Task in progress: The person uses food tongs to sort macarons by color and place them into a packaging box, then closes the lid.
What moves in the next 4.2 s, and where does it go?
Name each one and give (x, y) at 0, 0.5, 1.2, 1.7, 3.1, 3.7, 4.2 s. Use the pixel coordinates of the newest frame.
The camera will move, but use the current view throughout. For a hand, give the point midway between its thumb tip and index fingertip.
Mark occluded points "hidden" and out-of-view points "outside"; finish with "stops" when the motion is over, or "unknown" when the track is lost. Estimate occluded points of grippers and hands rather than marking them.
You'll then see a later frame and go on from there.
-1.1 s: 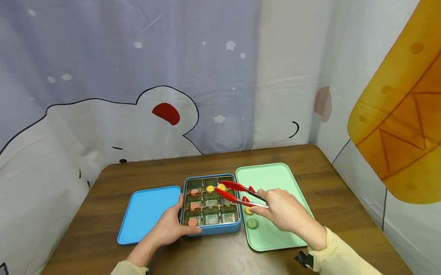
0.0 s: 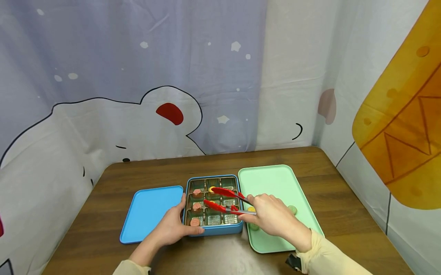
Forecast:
red-tipped metal tongs: (234, 202) (237, 201) (280, 208) (278, 214) (279, 216) (279, 216) (283, 210)
yellow macaron: (251, 209) (251, 209) (251, 209) (251, 209) (255, 208) (255, 207) (257, 200)
right hand: (242, 213) (248, 213) (286, 220) (284, 224) (283, 227) (283, 227) (285, 220)

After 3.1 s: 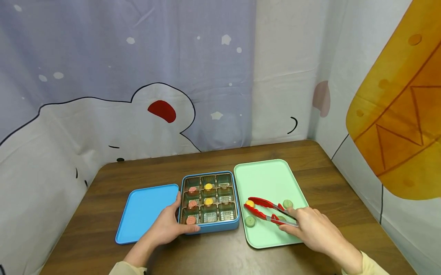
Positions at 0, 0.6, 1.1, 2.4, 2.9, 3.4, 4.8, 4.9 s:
red-tipped metal tongs: (275, 212) (275, 211) (278, 206) (238, 210) (236, 213) (235, 214) (306, 206) (308, 209)
yellow macaron: (250, 204) (251, 204) (252, 196) (213, 205) (210, 208) (210, 210) (208, 219) (208, 219)
right hand: (278, 222) (279, 222) (280, 215) (250, 221) (247, 223) (245, 224) (310, 220) (314, 221)

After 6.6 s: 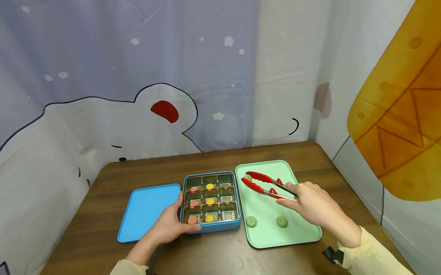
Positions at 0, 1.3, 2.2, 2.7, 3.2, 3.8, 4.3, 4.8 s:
red-tipped metal tongs: (272, 187) (248, 181) (278, 198) (296, 216) (305, 226) (310, 233) stops
green macaron: (247, 178) (225, 185) stops
right hand: (278, 199) (256, 193) (285, 210) (302, 228) (309, 238) (314, 245) stops

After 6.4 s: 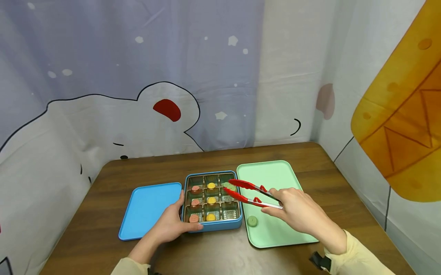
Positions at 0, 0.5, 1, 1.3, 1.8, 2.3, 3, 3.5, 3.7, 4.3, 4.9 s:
red-tipped metal tongs: (256, 195) (250, 195) (256, 197) (272, 202) (299, 221) (296, 234) (291, 232) (291, 234) (293, 232) (299, 218) (270, 215)
green macaron: (231, 188) (227, 198) stops
green macaron: (252, 221) (252, 221) (252, 221) (252, 221) (252, 221) (252, 221) (252, 221) (254, 223) (255, 220) (258, 205) (234, 206)
right hand: (264, 207) (259, 206) (266, 208) (276, 212) (295, 230) (292, 241) (296, 240) (296, 241) (297, 239) (300, 228) (276, 222)

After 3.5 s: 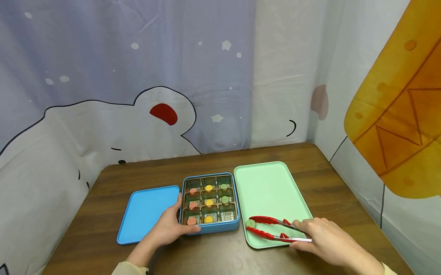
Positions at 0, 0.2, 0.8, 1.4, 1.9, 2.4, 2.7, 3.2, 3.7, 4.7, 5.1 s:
red-tipped metal tongs: (280, 230) (281, 228) (284, 213) (258, 211) (253, 211) (256, 210) (264, 203) (293, 185) (322, 188) (296, 226) (296, 226)
green macaron: (251, 224) (252, 221) (254, 206) (231, 207) (227, 214) stops
left hand: (188, 206) (188, 206) (188, 206) (188, 206) (188, 206) (188, 206) (188, 206) (188, 206) (188, 206) (148, 198) (126, 202)
right hand: (292, 240) (293, 238) (296, 227) (273, 222) (269, 222) (274, 222) (280, 216) (304, 199) (329, 200) (319, 195) (247, 159)

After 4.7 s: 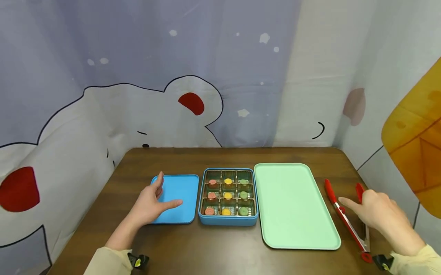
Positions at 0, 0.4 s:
left hand: (170, 184) (149, 186)
right hand: (345, 203) (271, 158)

